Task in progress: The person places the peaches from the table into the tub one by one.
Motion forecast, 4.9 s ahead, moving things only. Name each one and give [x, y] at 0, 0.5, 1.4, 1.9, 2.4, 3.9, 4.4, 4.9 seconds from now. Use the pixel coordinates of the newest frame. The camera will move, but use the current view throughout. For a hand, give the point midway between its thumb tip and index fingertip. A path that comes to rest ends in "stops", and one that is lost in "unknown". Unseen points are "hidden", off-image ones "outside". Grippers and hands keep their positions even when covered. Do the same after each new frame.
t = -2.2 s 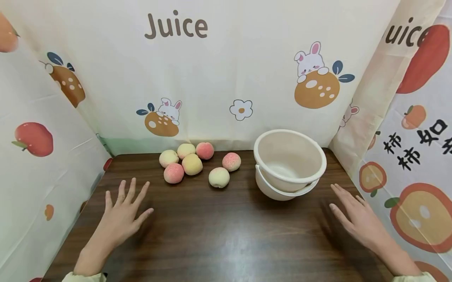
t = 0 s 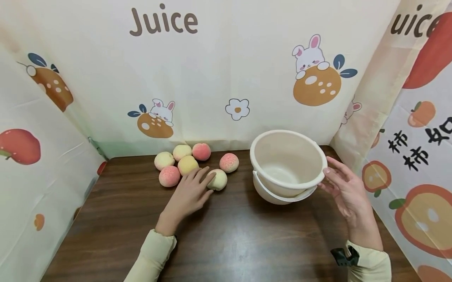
white plastic tub: [287, 167] [286, 169] [279, 183] [274, 187] [267, 189] stops
pale yellow peach with blush: [218, 180] [218, 180] [219, 178] [220, 177] [215, 175] [243, 157] [262, 170] [274, 175]
left hand: [213, 183] [219, 181] [226, 180] [226, 180] [220, 177] [250, 161] [269, 175] [279, 183]
right hand: [327, 164] [326, 165] [318, 171] [312, 173] [304, 173] stops

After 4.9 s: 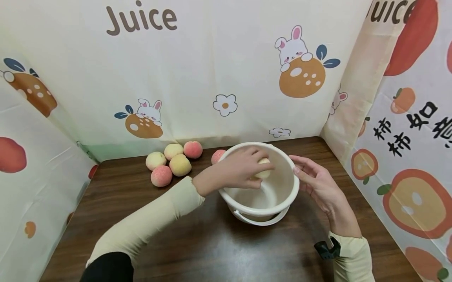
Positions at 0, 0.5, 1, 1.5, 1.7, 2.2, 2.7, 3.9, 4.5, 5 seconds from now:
pale yellow peach with blush: [263, 168] [263, 187] [247, 196] [244, 195] [240, 194] stops
left hand: [268, 176] [264, 196] [252, 202] [252, 202] [252, 200] [257, 194] [260, 170] [231, 146] [234, 156] [231, 161]

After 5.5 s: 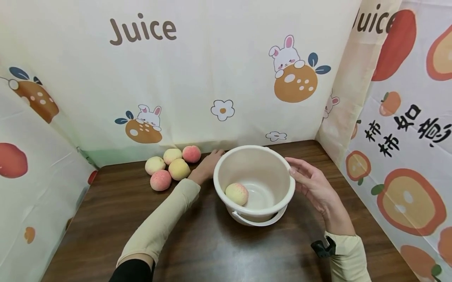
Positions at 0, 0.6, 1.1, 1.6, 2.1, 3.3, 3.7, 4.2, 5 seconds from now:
pink peach: hidden hidden [216, 153] [215, 148] [216, 144] [238, 149] [249, 160] [257, 176] [261, 199]
left hand: [228, 163] [225, 160] [224, 157] [222, 153] [223, 150] [246, 155] [259, 167] [266, 183] [270, 207]

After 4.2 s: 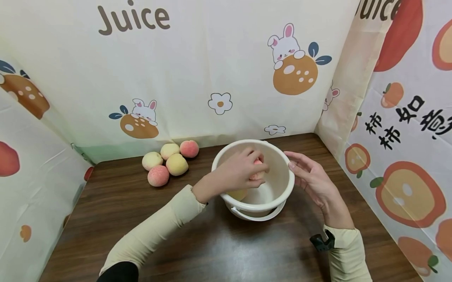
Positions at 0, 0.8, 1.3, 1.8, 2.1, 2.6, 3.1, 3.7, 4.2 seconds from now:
pink peach: [256, 171] [260, 194] [256, 198] [253, 200] [253, 200] [253, 199] [253, 200] stops
left hand: [265, 177] [270, 201] [260, 205] [257, 208] [260, 208] [262, 207] [260, 206] [266, 192] [257, 172]

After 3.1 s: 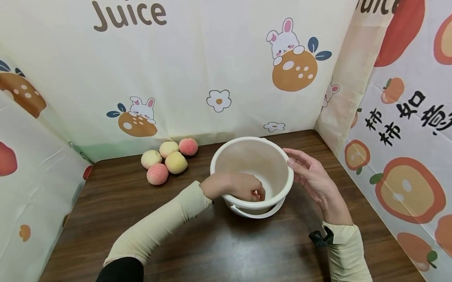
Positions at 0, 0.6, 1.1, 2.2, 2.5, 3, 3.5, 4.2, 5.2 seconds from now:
left hand: [260, 204] [265, 190] [256, 170] [199, 137] [194, 142] [184, 149] [181, 154] [185, 159] [186, 153]

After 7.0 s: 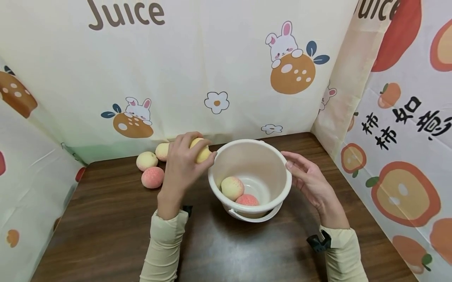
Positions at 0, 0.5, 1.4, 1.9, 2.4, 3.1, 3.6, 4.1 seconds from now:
yellow peach: [200, 150] [211, 149] [242, 161] [249, 167] [247, 172] [248, 175] [256, 179] [256, 183]
left hand: [211, 149] [223, 149] [257, 171] [259, 178] [255, 184] [253, 181] [262, 184] [262, 186]

